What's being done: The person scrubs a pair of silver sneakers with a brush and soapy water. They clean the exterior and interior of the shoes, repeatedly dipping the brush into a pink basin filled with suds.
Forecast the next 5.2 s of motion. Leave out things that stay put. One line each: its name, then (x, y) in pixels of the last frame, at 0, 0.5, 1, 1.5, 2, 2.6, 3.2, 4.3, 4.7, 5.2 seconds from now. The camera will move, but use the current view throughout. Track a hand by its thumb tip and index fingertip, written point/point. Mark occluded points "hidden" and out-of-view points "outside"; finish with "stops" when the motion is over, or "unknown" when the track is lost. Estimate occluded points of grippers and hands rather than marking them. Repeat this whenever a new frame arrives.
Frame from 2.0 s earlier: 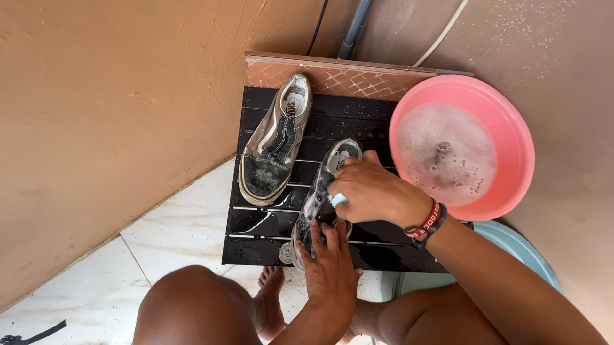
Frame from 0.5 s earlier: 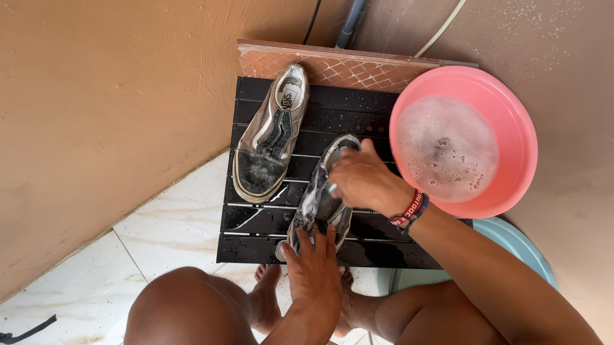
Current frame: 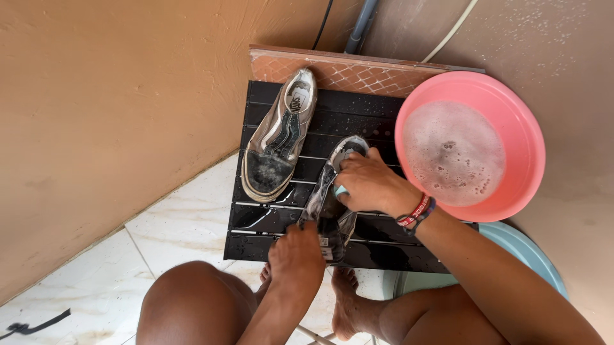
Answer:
light blue scrub brush: (342, 191) (333, 211) (337, 212) (332, 206) (336, 188) (333, 211) (345, 181) (336, 192) (339, 199) (340, 185)
left hand: (309, 256)/(311, 237) (320, 250)/(314, 246) (319, 250)/(315, 246) (316, 252)/(317, 247) (314, 252)/(314, 248) (318, 252)/(317, 245) (317, 248)/(314, 242) (315, 247)/(310, 239) (309, 252)/(305, 234) (338, 249)/(349, 214)
right hand: (340, 200)/(351, 197) (337, 215)/(343, 213) (345, 221)/(346, 223) (328, 224)/(334, 219) (342, 197)/(339, 199) (334, 217)/(339, 222) (358, 183)/(360, 187) (340, 197)/(341, 198) (341, 208)/(342, 205) (341, 191)/(344, 185)

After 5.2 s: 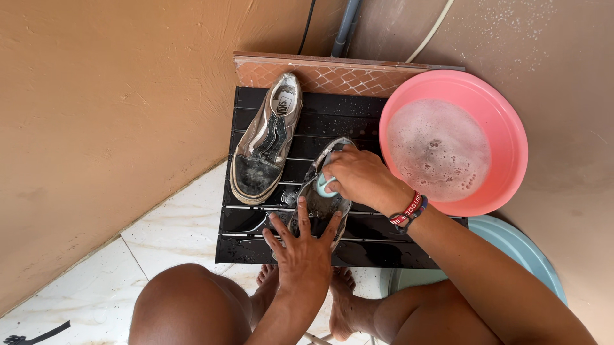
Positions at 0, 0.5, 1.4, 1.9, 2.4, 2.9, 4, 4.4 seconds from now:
light blue scrub brush: (327, 185) (324, 189) (321, 190) (321, 185) (318, 197) (318, 206) (326, 206) (328, 206)
left hand: (327, 248)/(336, 213) (327, 260)/(337, 215) (324, 262)/(341, 216) (329, 257)/(340, 218) (329, 256)/(340, 218) (327, 263)/(339, 217) (315, 259)/(341, 216) (317, 254)/(341, 212)
right hand: (329, 191)/(331, 184) (329, 188)/(332, 188) (337, 207)/(324, 197) (335, 202)/(330, 200) (333, 207)/(321, 201) (320, 219)/(327, 217) (331, 206)/(333, 210) (331, 204)/(338, 208)

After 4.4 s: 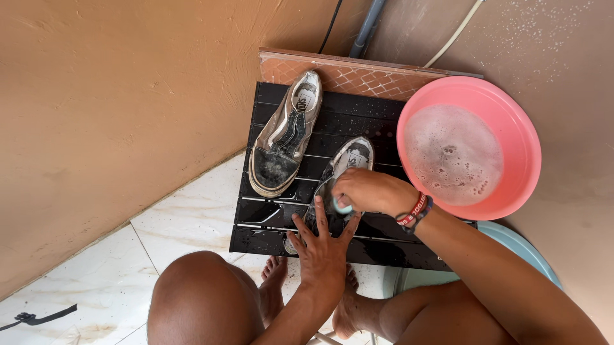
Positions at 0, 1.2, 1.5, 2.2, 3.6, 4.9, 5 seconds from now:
light blue scrub brush: (342, 203) (341, 190) (339, 195) (336, 210) (343, 191) (341, 191) (341, 174)
right hand: (346, 201)/(352, 206) (351, 193)/(345, 197) (344, 198)/(345, 201) (331, 209)/(345, 216) (351, 201)/(355, 200) (338, 207)/(340, 203) (341, 184)/(351, 182)

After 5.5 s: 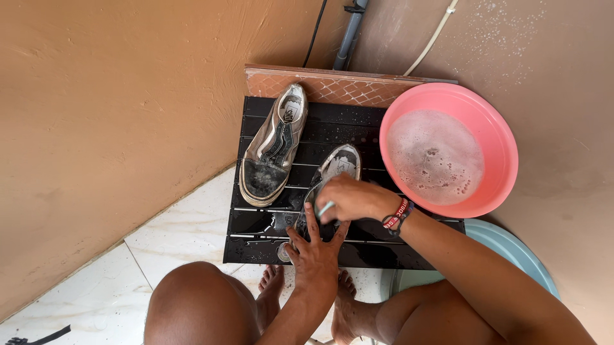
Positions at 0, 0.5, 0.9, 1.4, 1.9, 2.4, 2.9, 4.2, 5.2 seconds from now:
light blue scrub brush: (326, 208) (334, 201) (335, 197) (330, 195) (325, 209) (353, 162) (378, 144) (437, 154) (430, 150)
left hand: (319, 263)/(345, 216) (317, 255)/(345, 214) (316, 259)/(346, 215) (317, 263)/(345, 215) (321, 271)/(344, 215) (329, 272)/(345, 211) (351, 248)/(341, 196) (338, 218)/(306, 175) (344, 226)/(341, 218)
right hand: (324, 222)/(325, 220) (347, 195)/(339, 207) (336, 198)/(337, 202) (329, 201)/(327, 202) (319, 212)/(323, 213) (352, 151)/(362, 163) (379, 131)/(376, 131) (429, 140)/(434, 146) (424, 141)/(426, 144)

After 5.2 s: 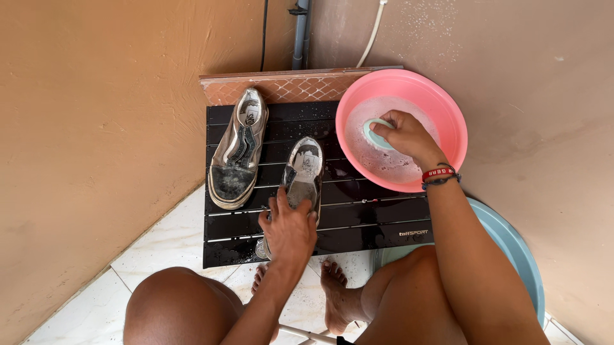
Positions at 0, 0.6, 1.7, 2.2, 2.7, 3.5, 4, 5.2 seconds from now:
light blue scrub brush: (380, 134) (299, 192) (301, 199) (298, 194) (296, 177) (372, 138) (372, 143) (379, 143)
left hand: (312, 217)/(309, 210) (340, 249)/(313, 213) (334, 259)/(318, 220) (336, 278)/(322, 241) (335, 279)/(322, 240) (287, 236)/(274, 225) (273, 209)/(277, 220) (311, 218)/(270, 194)
right hand: (372, 127)/(376, 129) (297, 196)/(300, 197) (300, 209)/(310, 203) (298, 209)/(300, 204) (296, 187)/(309, 184) (370, 134)/(379, 144) (368, 142)/(373, 146) (375, 141)/(380, 146)

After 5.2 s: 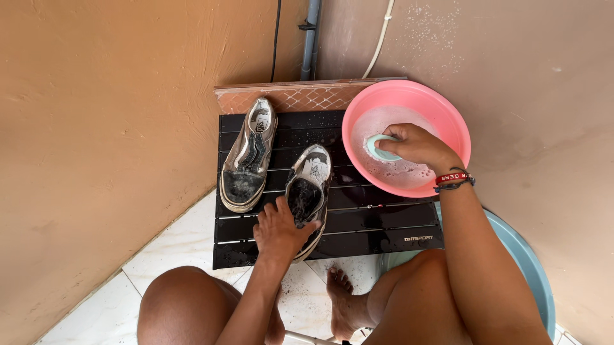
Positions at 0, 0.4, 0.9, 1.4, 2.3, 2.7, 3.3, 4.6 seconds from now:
light blue scrub brush: (383, 148) (382, 150) (385, 150) (384, 151) (384, 153) (366, 147) (386, 157) (309, 175)
left hand: (318, 220)/(278, 198) (314, 210)/(285, 190) (311, 196)/(293, 168) (318, 198)/(307, 172) (311, 191)/(310, 188) (307, 197)/(304, 199) (306, 196)/(295, 191) (310, 205)/(301, 198)
right hand: (379, 146)/(384, 151) (377, 147)/(382, 151) (380, 147)/(385, 151) (379, 147)/(383, 152) (379, 149)/(383, 154) (363, 143)/(367, 148) (379, 151)/(384, 153) (304, 178)/(308, 181)

